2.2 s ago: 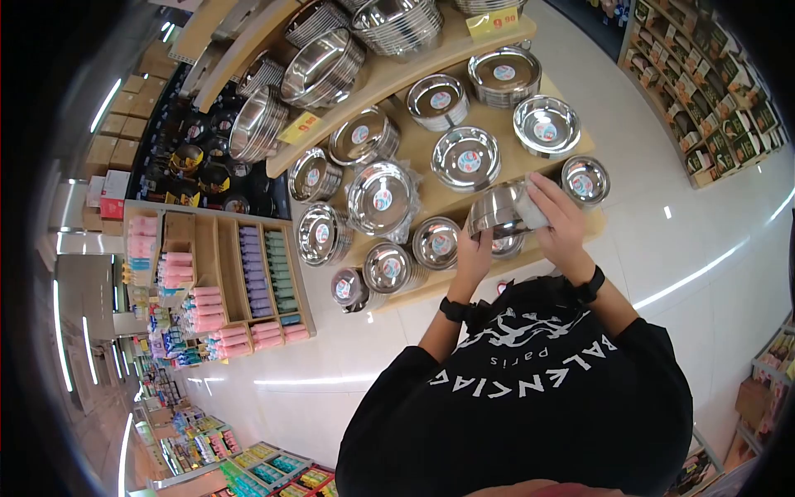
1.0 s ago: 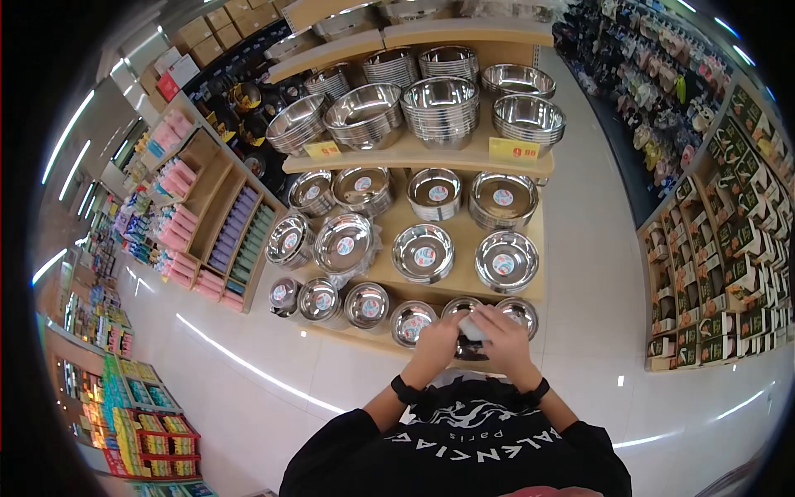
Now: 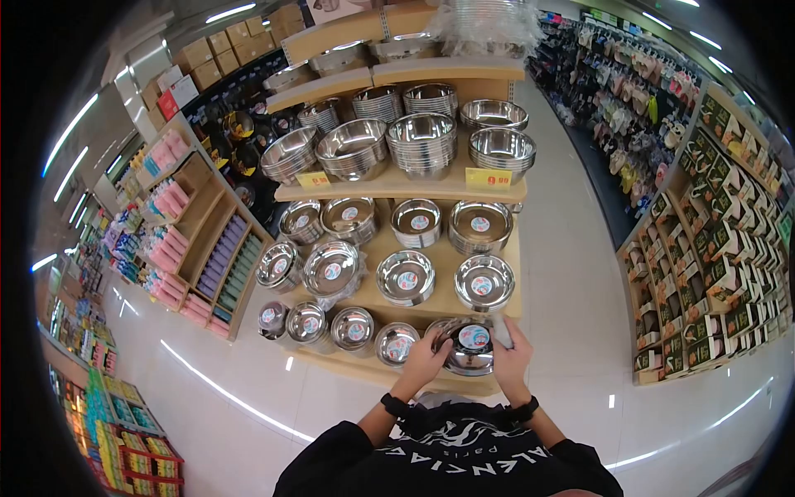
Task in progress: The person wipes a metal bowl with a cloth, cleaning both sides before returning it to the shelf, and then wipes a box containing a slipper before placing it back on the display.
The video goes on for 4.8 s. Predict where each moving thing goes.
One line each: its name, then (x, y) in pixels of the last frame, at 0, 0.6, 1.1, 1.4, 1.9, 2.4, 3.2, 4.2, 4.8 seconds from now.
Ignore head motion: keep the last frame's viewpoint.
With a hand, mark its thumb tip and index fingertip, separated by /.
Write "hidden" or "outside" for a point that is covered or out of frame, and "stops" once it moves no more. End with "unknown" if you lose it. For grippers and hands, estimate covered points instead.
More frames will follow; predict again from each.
small steel bowl: (470, 345) (464, 358) (454, 354) (447, 356) (449, 341) (447, 338) stops
grey cloth: (501, 331) (479, 340) (462, 344) (463, 355) (480, 359) (514, 354) (513, 368) (496, 358) (493, 350)
left hand: (449, 342)/(446, 335) (452, 341)/(453, 327) (438, 349)/(444, 331) (433, 348)/(434, 337) (431, 350)/(431, 344) (434, 349)/(426, 346) (430, 348)/(416, 332) (485, 351)/(482, 344) (473, 344)/(476, 340)
right hand: (493, 336)/(503, 316) (484, 351)/(483, 327) (474, 355)/(465, 332) (477, 358)/(465, 341) (475, 367)/(477, 350) (506, 355)/(511, 349) (509, 357)/(512, 361) (513, 350)/(499, 346) (498, 350)/(501, 341)

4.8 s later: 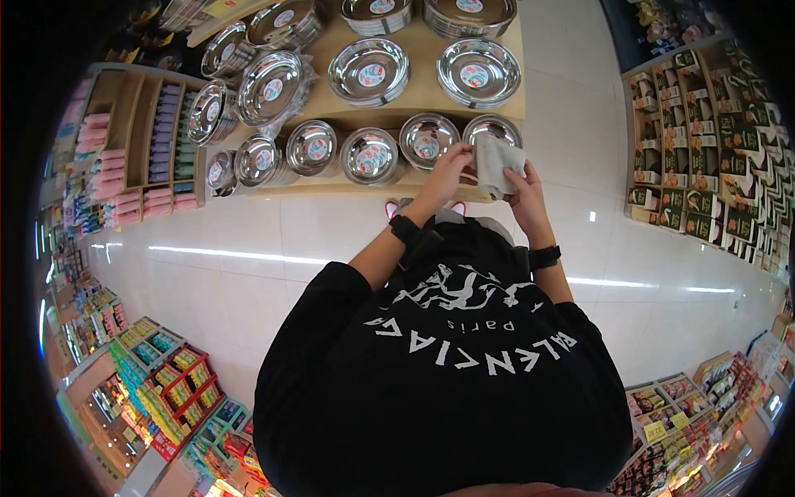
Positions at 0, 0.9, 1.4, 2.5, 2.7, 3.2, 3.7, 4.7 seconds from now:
small steel bowl: (492, 137) (492, 137) (492, 137) (492, 137) (492, 137) (492, 137) (495, 136) (421, 208)
grey cloth: (498, 166) (489, 180) (479, 170) (484, 179) (492, 176) (516, 186) (516, 183) (490, 184)
left hand: (472, 158)/(475, 152) (469, 198)/(474, 161) (473, 170)/(476, 160) (465, 164)/(465, 154) (468, 168)/(467, 156) (471, 158)/(466, 168) (473, 150)/(463, 163) (399, 197)/(392, 177)
right hand: (506, 168)/(508, 153) (518, 168)/(518, 158) (521, 159)/(518, 146) (491, 181)/(491, 170) (501, 171)/(504, 157) (516, 158)/(517, 167) (515, 154)/(524, 164) (490, 186)/(499, 159)

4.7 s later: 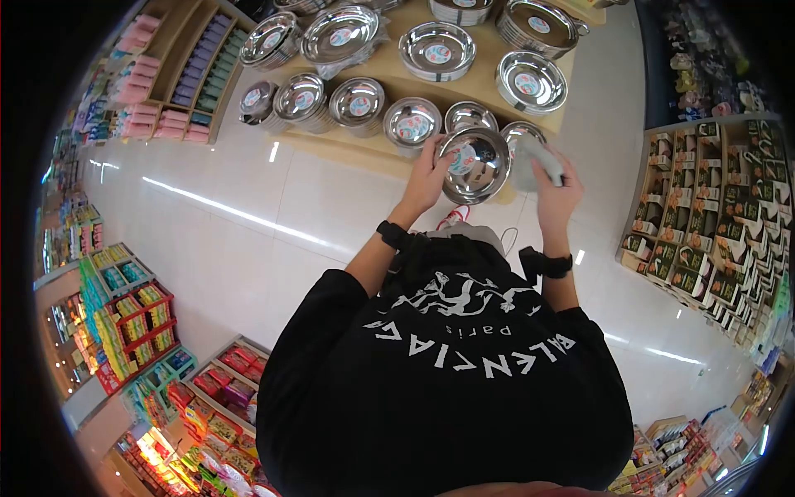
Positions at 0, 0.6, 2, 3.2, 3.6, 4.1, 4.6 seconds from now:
small steel bowl: (472, 165) (442, 254) (562, 371) (522, 343) (519, 276) (533, 263) (505, 265)
grey cloth: (534, 164) (444, 261) (563, 342) (540, 312) (561, 278) (565, 268) (537, 247)
left hand: (450, 154)/(446, 136) (431, 237)/(423, 210) (530, 352)/(540, 331) (514, 295)/(520, 285) (493, 254)/(499, 232) (519, 233)/(526, 212) (511, 239)/(522, 221)
right hand: (533, 166)/(547, 146) (434, 259)/(435, 236) (568, 342)/(583, 325) (545, 321)/(555, 305) (549, 280)/(568, 265) (563, 263)/(579, 251) (538, 258)/(548, 234)

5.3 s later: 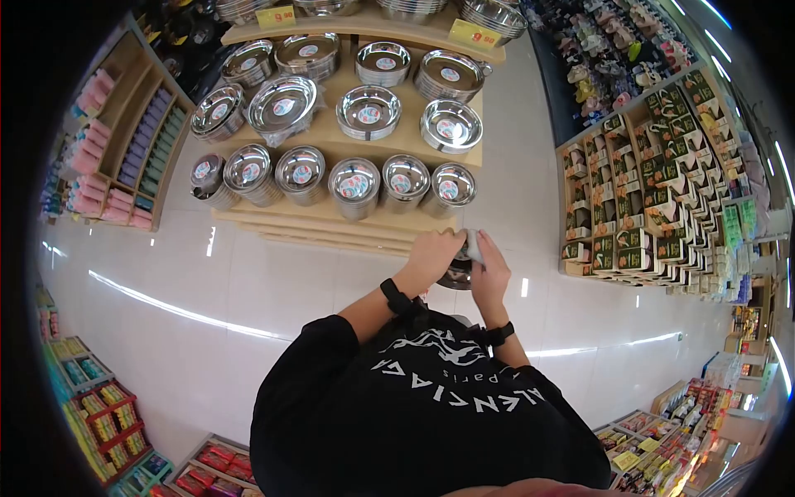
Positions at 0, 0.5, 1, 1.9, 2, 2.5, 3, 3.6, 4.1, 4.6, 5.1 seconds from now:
small steel bowl: (458, 266) (480, 248) (461, 270) (447, 292) (448, 285) (449, 231) (462, 185) (459, 181) stops
grey cloth: (473, 247) (498, 257) (488, 253) (452, 274) (457, 272) (483, 261) (482, 210) (498, 204) (495, 198) (494, 183) (490, 160)
left hand: (453, 246)/(460, 234) (451, 254)/(452, 225) (448, 258)/(457, 239) (435, 271)/(433, 269) (437, 264)/(437, 259) (428, 234)/(426, 230) (450, 190)/(446, 191) (454, 193)/(439, 176) (493, 201)/(492, 177) (479, 177)/(483, 170) (434, 122)/(432, 114)
right hand: (479, 259)/(481, 234) (504, 250)/(512, 241) (487, 262)/(494, 240) (457, 283)/(455, 262) (461, 283)/(460, 260) (480, 263)/(485, 243) (482, 206)/(487, 193) (504, 190)/(503, 190) (500, 183)/(478, 190) (500, 182)/(493, 172) (489, 135)/(485, 141)

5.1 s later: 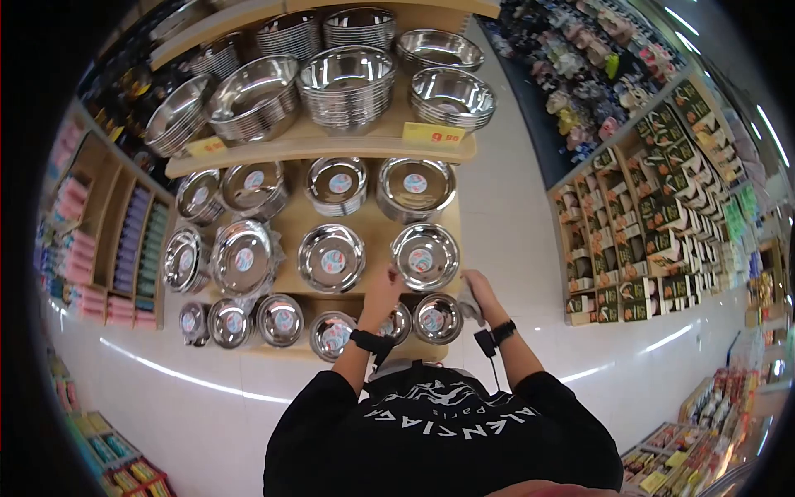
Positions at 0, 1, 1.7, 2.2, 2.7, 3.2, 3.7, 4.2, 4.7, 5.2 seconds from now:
wide steel basin: (424, 257) (426, 260) (442, 285) (448, 306) (478, 325) (466, 332) (493, 332) (458, 322) (492, 357) (480, 345)
grey cloth: (470, 302) (454, 298) (522, 307) (493, 322) (487, 356) (561, 332) (488, 377) (530, 318) (519, 336) (531, 336)
left hand: (400, 276)/(397, 264) (397, 268)/(394, 268) (409, 295)/(416, 285) (418, 329)/(417, 311) (446, 349)/(445, 330) (439, 352)/(429, 334) (470, 351)/(462, 330) (420, 342)/(419, 320) (467, 360)/(488, 338) (442, 348)/(443, 329)
right hand: (466, 272)/(463, 277) (454, 270)/(450, 272) (537, 290)/(525, 290) (493, 342)/(487, 325) (489, 350)/(482, 338) (551, 347)/(567, 331) (497, 381)/(486, 374) (527, 332)/(527, 314) (518, 344)/(520, 327) (528, 347)/(536, 329)

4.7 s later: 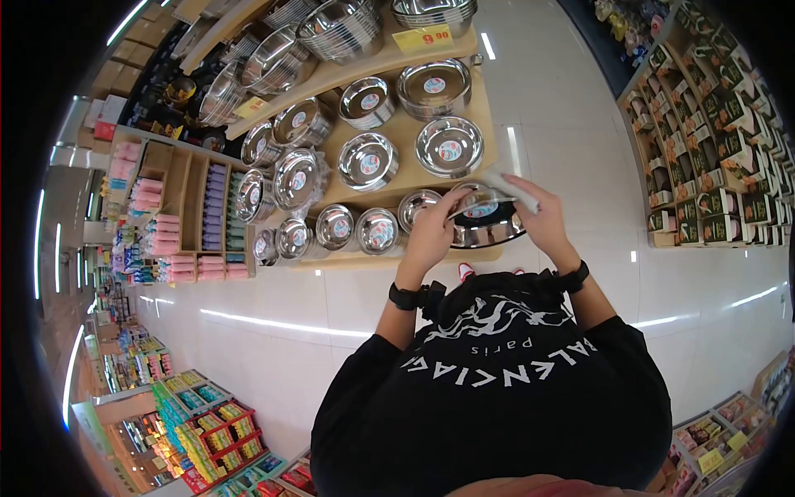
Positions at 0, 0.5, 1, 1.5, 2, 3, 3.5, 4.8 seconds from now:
wide steel basin: (483, 216) (468, 202) (464, 207) (453, 217) (463, 213) (450, 205) (432, 222) (440, 170)
grey cloth: (509, 190) (511, 182) (500, 185) (459, 201) (474, 201) (488, 180) (439, 203) (470, 144)
left hand: (451, 216)/(466, 188) (435, 210)/(434, 190) (432, 200)/(430, 187) (436, 218)/(443, 198) (440, 216)/(441, 201) (424, 201)/(423, 193) (416, 220)/(418, 208) (412, 171)/(411, 166)
right hand: (512, 201)/(507, 179) (515, 199)/(510, 170) (497, 194)/(496, 170) (476, 213)/(461, 199) (487, 207)/(474, 190) (483, 186)/(483, 169) (453, 213)/(436, 194) (466, 157)/(465, 138)

